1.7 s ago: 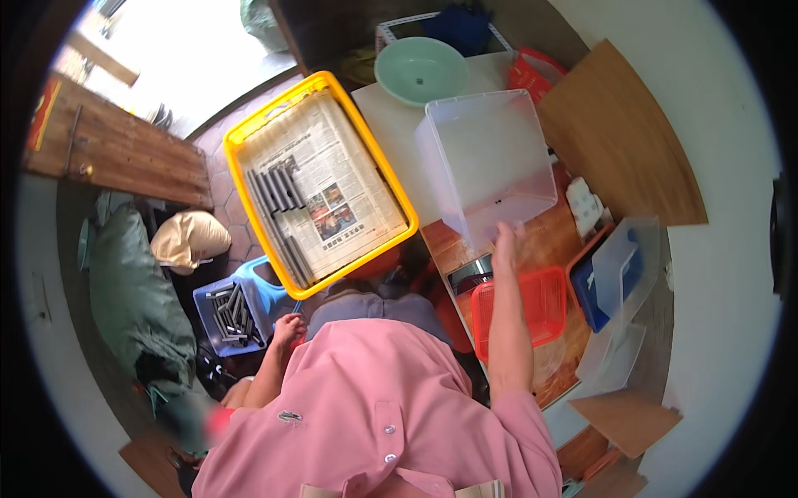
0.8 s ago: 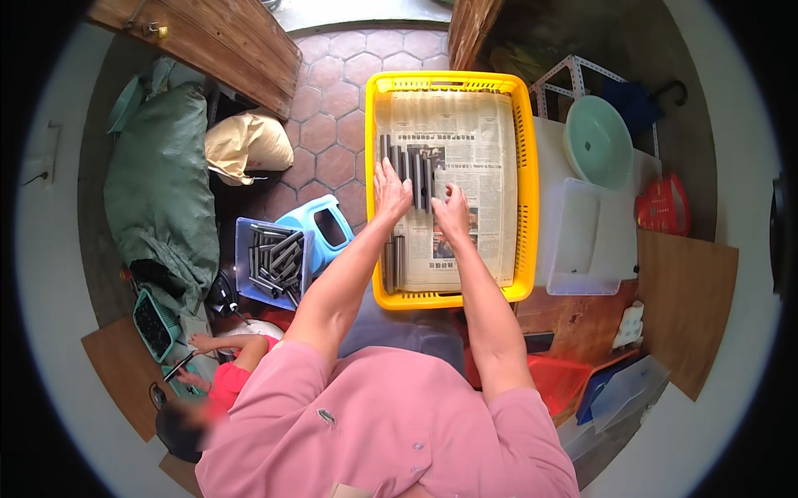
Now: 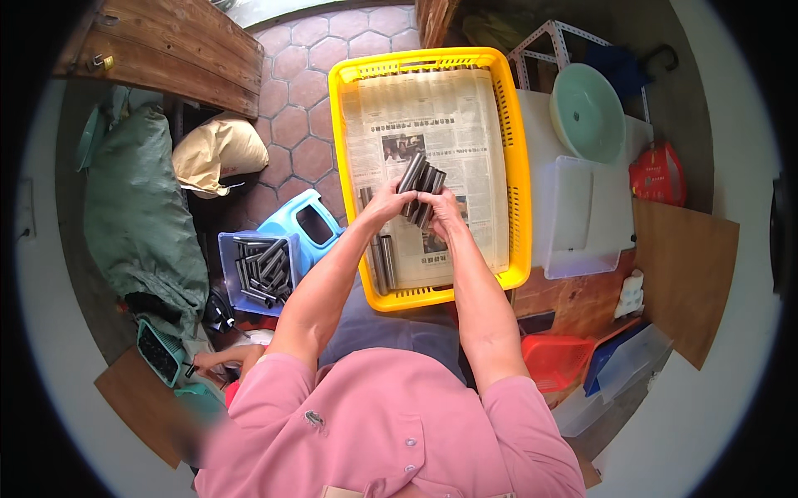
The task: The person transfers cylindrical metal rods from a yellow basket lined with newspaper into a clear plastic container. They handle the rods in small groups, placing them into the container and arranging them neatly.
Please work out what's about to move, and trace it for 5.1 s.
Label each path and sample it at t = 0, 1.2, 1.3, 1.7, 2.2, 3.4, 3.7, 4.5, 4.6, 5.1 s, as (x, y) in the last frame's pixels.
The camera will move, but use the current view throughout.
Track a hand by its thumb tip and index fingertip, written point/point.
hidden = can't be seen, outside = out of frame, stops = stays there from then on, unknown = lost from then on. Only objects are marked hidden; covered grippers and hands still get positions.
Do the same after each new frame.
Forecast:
bunch of metal rods: (419, 189) (574, 232) (571, 228) (553, 225) (547, 229) (565, 234) (565, 234) (565, 234) (565, 234) hidden
bunch of metal rods: (383, 261) (383, 261) (383, 261) (383, 261) (383, 261) (430, 245) (515, 240) (555, 222) (552, 224) (571, 233)
left hand: (416, 194)/(418, 188) (562, 225)/(553, 223) (562, 221)/(553, 224) (553, 234)/(540, 235) (421, 255)/(417, 232) (407, 209)/(402, 203) (496, 235)/(492, 219) (563, 250)/(562, 242) (552, 256)/(558, 245) (408, 244)/(389, 218)
right hand: (419, 194)/(419, 183) (561, 224)/(560, 219) (558, 221)/(558, 216) (538, 223)/(538, 219) (541, 225)/(547, 217) (423, 235)/(435, 222) (511, 233)/(519, 218) (549, 222)/(556, 215) (557, 223)/(564, 216) (497, 230)/(502, 217)

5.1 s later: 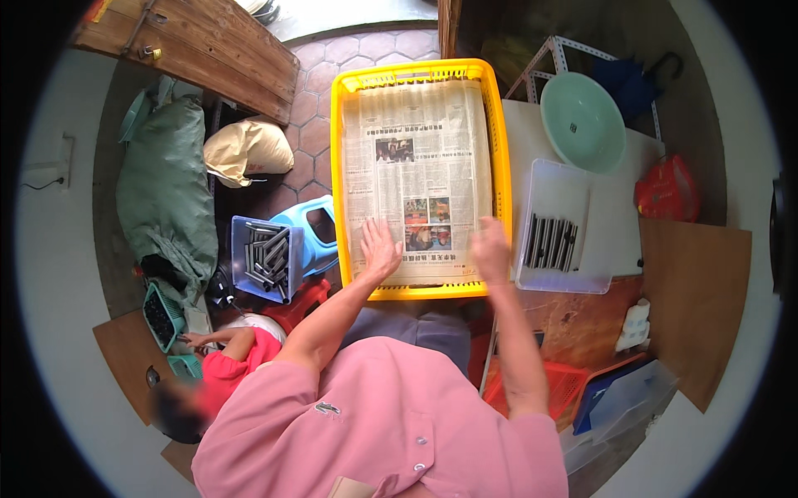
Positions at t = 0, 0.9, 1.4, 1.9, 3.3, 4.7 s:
newspaper sheet: (419, 182) (516, 162) (503, 165) (502, 166) (495, 181) (480, 175)
bunch of metal rods: hidden (398, 197) (398, 197) (398, 197) (398, 197) (417, 204)
left hand: (397, 245)/(380, 217) (455, 230)/(453, 213) (512, 234)/(509, 204) (480, 221)/(489, 212) (471, 221)/(475, 203) (391, 196)/(363, 178)
right hand: (478, 235)/(485, 223) (563, 247)/(568, 244) (511, 262)/(517, 258) (520, 249)/(527, 237) (501, 212)/(483, 198) (434, 208)/(458, 198)

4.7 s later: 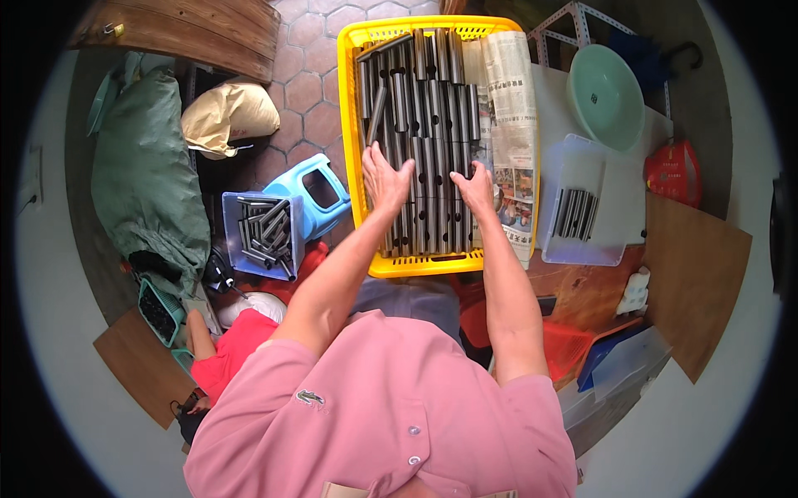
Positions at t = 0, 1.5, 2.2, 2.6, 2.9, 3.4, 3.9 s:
bunch of metal rods: (433, 168) (423, 164) (550, 212) (538, 212) (532, 219) (577, 228) (570, 226)
left hand: (409, 162)/(374, 142) (431, 154)/(427, 152) (565, 196)/(540, 188) (571, 200)/(565, 168) (570, 208)/(553, 186) (582, 236)/(585, 212) (420, 224)/(382, 212)
right hand: (453, 174)/(476, 162) (426, 183)/(434, 157) (569, 214)/(566, 205) (550, 219)/(567, 212) (565, 229)/(579, 221) (593, 234)/(603, 224) (458, 222)/(481, 211)

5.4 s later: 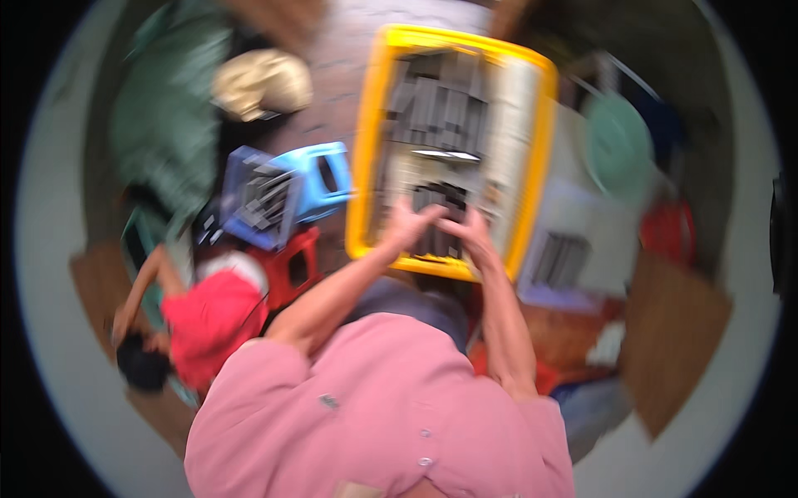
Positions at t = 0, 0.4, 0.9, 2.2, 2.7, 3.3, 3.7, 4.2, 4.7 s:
bunch of metal rods: (438, 218) (570, 256) (579, 267) (561, 272) (576, 274) (572, 267) hidden hidden hidden
metal rod: hidden hidden hidden (568, 334) (591, 273) hidden hidden hidden hidden
bunch of metal rods: (375, 215) (375, 215) (375, 215) (375, 215) (375, 215) (384, 211) (376, 217) (401, 184) (398, 168)
left hand: (444, 210)/(427, 201) (578, 251)/(568, 237) (589, 264)/(570, 253) (592, 251)/(584, 235) (586, 261)/(591, 244) (381, 216)/(370, 191) (372, 219)/(359, 205) (411, 203)/(395, 179) (410, 184)/(382, 167)
right hand: (441, 223)/(445, 203) (568, 265)/(572, 243) (594, 264)/(585, 263) (573, 327)/(586, 334) (590, 279)/(602, 269) (383, 225)/(388, 215) (369, 219)/(369, 214) (411, 182)/(402, 180) (405, 167)/(399, 172)

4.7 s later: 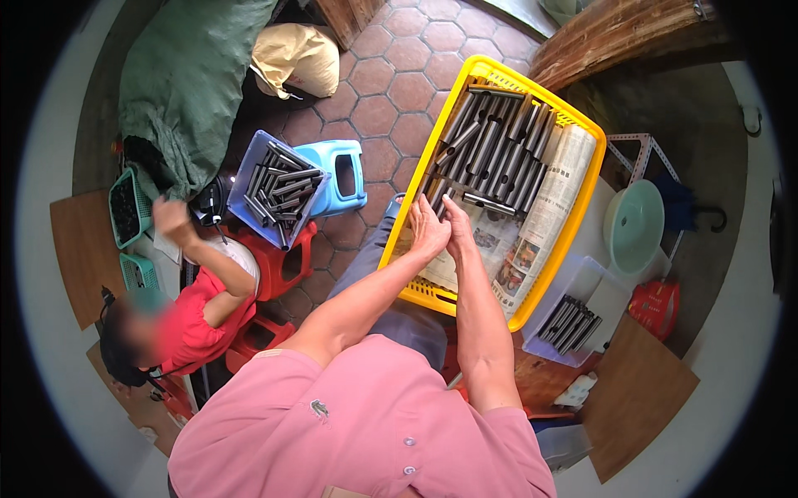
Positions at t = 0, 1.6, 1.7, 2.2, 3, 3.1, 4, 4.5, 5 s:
bunch of metal rods: (439, 199) (543, 265) (581, 299) (555, 315) (557, 317) (558, 324) hidden hidden hidden
bunch of metal rods: (504, 168) (504, 168) (504, 168) (504, 168) (504, 168) (504, 168) (502, 173) (502, 172) (481, 175)
left hand: (445, 217)/(418, 191) (511, 289)/(524, 250) (548, 314)/(567, 279) (553, 322)/(564, 298) (559, 320)/(570, 304) (565, 319)/(578, 306) (487, 168)/(465, 139) (501, 167)/(468, 143) (485, 176)/(475, 180)
right hand: (443, 197)/(433, 200) (515, 270)/(526, 252) (554, 300)/(568, 284) (535, 305)/(537, 300) (534, 323)/(536, 333) (539, 331)/(546, 333) (524, 193)/(536, 192) (502, 185)/(512, 186) (477, 190)/(484, 172)

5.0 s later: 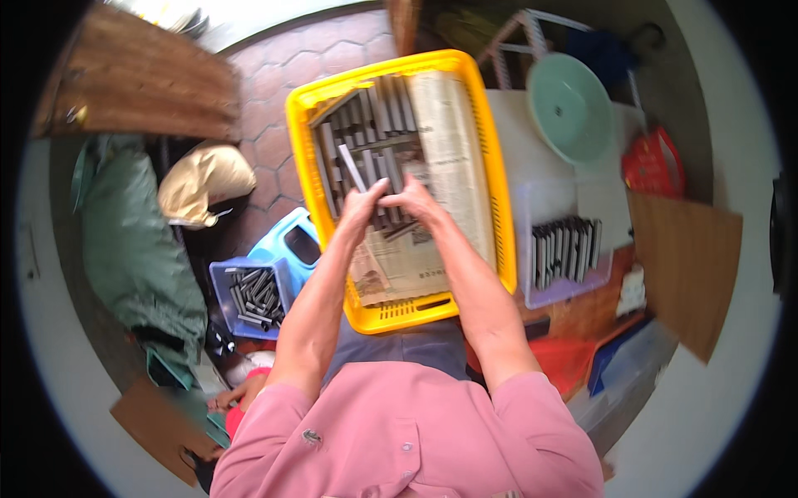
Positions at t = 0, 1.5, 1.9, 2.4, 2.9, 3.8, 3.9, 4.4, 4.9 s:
bunch of metal rods: (379, 184) (544, 252) (552, 257) (553, 253) (561, 253) (572, 262) stops
pair of metal rods: hidden (587, 233) (587, 233) (587, 233) (587, 233) (586, 268) (566, 287) (552, 281) (543, 276)
left hand: (383, 182)/(383, 188) (527, 253)/(510, 253) (541, 287)/(526, 267) (539, 294)/(542, 280) (549, 239)/(557, 223) (549, 253)/(564, 242) (532, 258)/(546, 260) (547, 242)/(552, 231) (552, 235)/(529, 221)
right hand: (382, 201)/(383, 177) (569, 262)/(576, 255) (585, 248)/(594, 246) (578, 273)/(584, 270) (574, 272)/(575, 268) (582, 286)/(585, 282) (574, 278)/(575, 273) (533, 281)/(533, 277) (531, 282)/(535, 278)

